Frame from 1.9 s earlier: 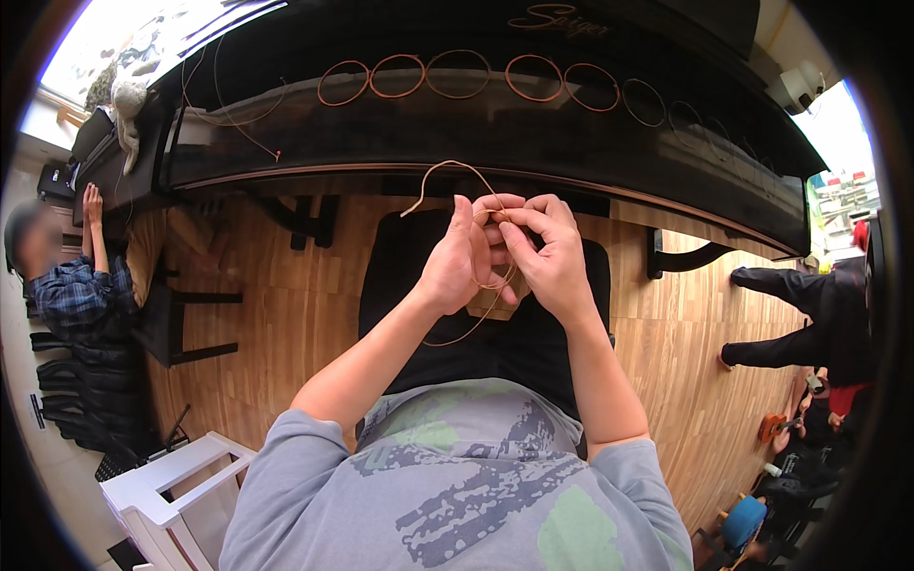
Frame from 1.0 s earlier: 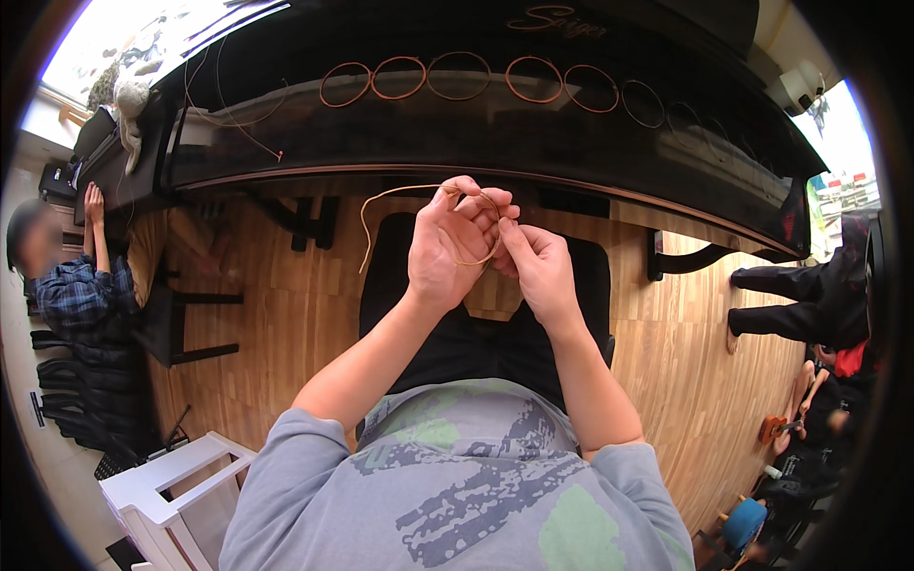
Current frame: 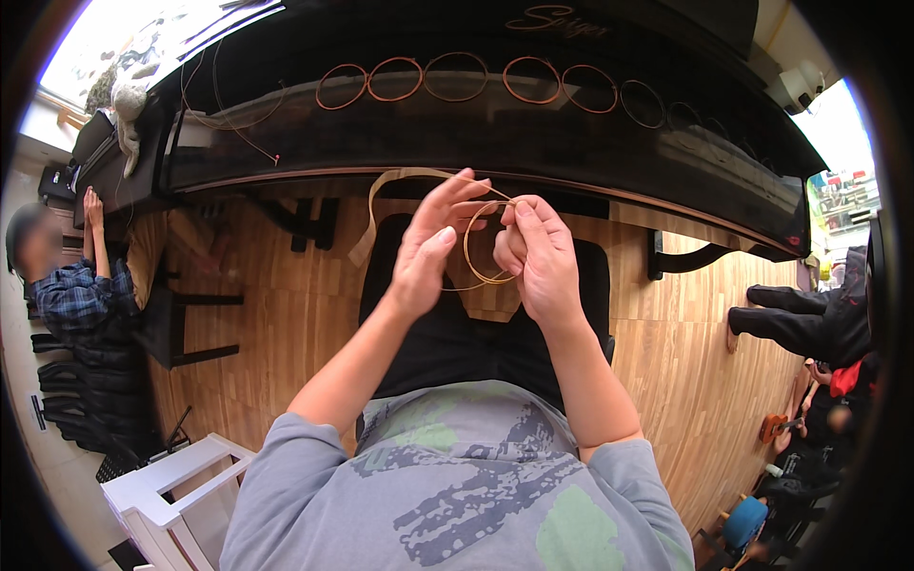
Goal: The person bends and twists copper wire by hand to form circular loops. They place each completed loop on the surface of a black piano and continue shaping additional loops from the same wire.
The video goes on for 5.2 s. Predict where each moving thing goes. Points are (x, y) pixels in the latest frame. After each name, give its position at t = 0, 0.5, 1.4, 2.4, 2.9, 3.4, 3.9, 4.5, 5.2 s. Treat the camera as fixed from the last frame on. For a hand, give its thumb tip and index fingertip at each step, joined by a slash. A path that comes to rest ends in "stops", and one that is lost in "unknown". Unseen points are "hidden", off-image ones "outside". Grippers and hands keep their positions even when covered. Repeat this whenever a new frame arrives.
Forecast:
copper wire: (488, 240) (490, 260) (480, 250) (494, 235) (478, 225) (475, 236) (488, 235) (461, 232) (475, 224)
left hand: (451, 226)/(468, 173) (480, 225)/(477, 232) (466, 205)/(443, 233) (469, 213)/(444, 242) (446, 187)/(446, 230) (445, 203)/(432, 235) (459, 211)/(462, 238) (433, 197)/(434, 218) (438, 192)/(450, 218)
right hand: (526, 201)/(508, 220) (504, 222)/(494, 239) (513, 222)/(495, 228) (542, 191)/(542, 205) (502, 226)/(506, 216) (512, 230)/(503, 231) (526, 218)/(515, 233) (528, 233)/(521, 248) (498, 228)/(502, 225)

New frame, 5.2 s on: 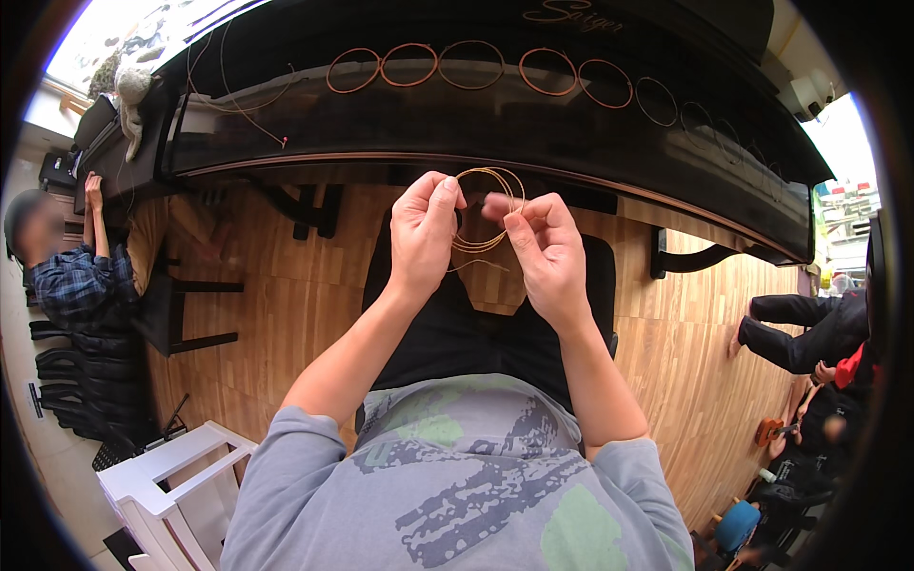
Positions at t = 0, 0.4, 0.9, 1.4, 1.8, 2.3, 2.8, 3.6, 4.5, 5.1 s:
copper wire: (486, 211) (484, 205) (490, 219) (498, 216) (495, 215) (488, 214) (489, 217) (480, 238) (483, 241) (485, 263)
left hand: (448, 178)/(460, 205) (449, 181)/(461, 202) (455, 200)/(469, 205) (443, 198)/(470, 217) (437, 205)/(456, 225) (448, 237)/(455, 217) (426, 204)/(466, 221) (479, 197)/(467, 211) (464, 183)/(465, 209) (482, 238)/(480, 239)
right hand: (509, 216)/(513, 213) (524, 210)/(526, 187) (529, 223)/(513, 223) (541, 230)/(537, 231) (535, 220)/(532, 222) (530, 222)/(525, 224) (529, 217)/(523, 210) (518, 249)/(513, 251) (504, 241)/(497, 230) (497, 257)/(497, 264)

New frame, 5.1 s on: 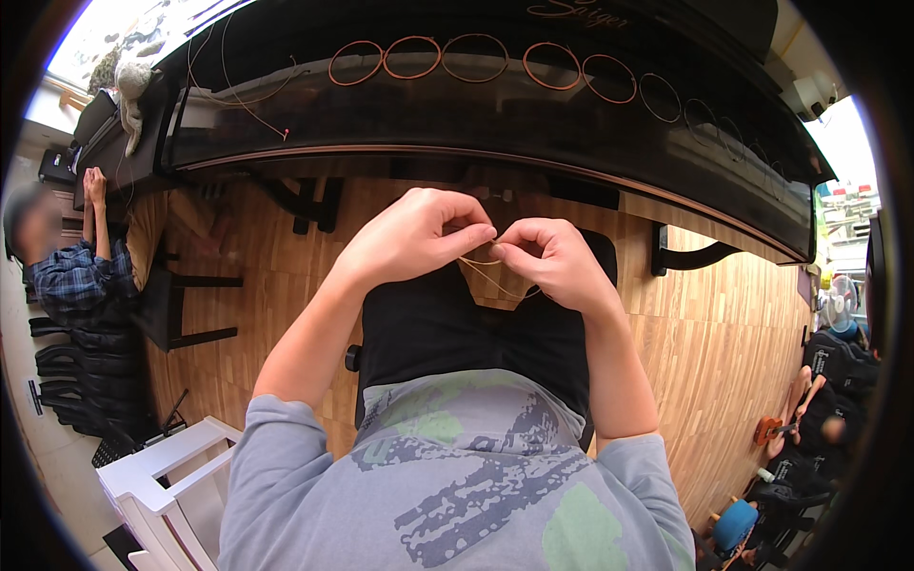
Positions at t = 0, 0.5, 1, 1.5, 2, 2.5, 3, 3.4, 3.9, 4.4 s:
copper wire: (488, 257) (489, 233) (518, 220) (511, 225) (501, 240) (503, 245) (497, 245) (496, 238) (503, 235) (485, 246)
left hand: (486, 232)/(483, 233) (479, 199)/(477, 214) (478, 197)/(492, 210) (481, 200)/(495, 192) (488, 201)/(506, 195) (485, 211)/(500, 202) (479, 235)/(506, 220) (486, 224)/(500, 209) (491, 221)/(487, 195) (503, 232)/(508, 218)
right hand: (501, 251)/(500, 259) (613, 173)/(578, 166) (536, 219)/(538, 203) (542, 217)/(547, 207) (535, 215)/(541, 207) (537, 210)/(542, 203) (517, 225)/(521, 201) (513, 222)/(504, 214) (524, 214)/(524, 202) (508, 226)/(508, 216)

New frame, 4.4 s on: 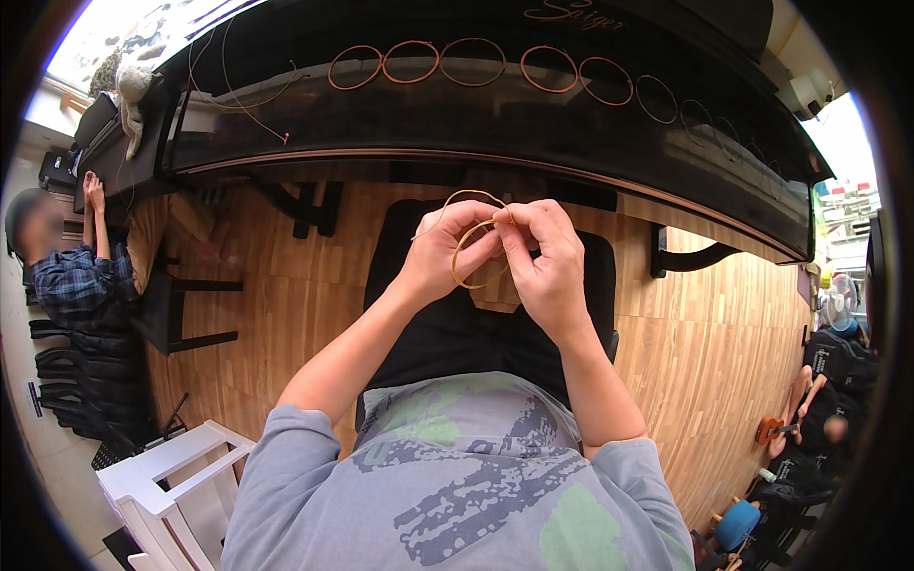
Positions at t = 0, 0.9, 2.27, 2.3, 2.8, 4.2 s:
copper wire: (483, 247) (482, 242) (496, 238) (496, 241) (502, 255) (497, 249)
left hand: (500, 234)/(505, 220) (484, 220)/(489, 199) (480, 235)/(502, 228) (477, 238)/(502, 230) (494, 270)/(497, 225) (461, 219)/(477, 202)
right hand: (505, 228)/(505, 217) (507, 226)/(506, 211) (520, 217)/(515, 206) (520, 218)/(514, 206) (518, 225)/(508, 210) (524, 224)/(519, 214)

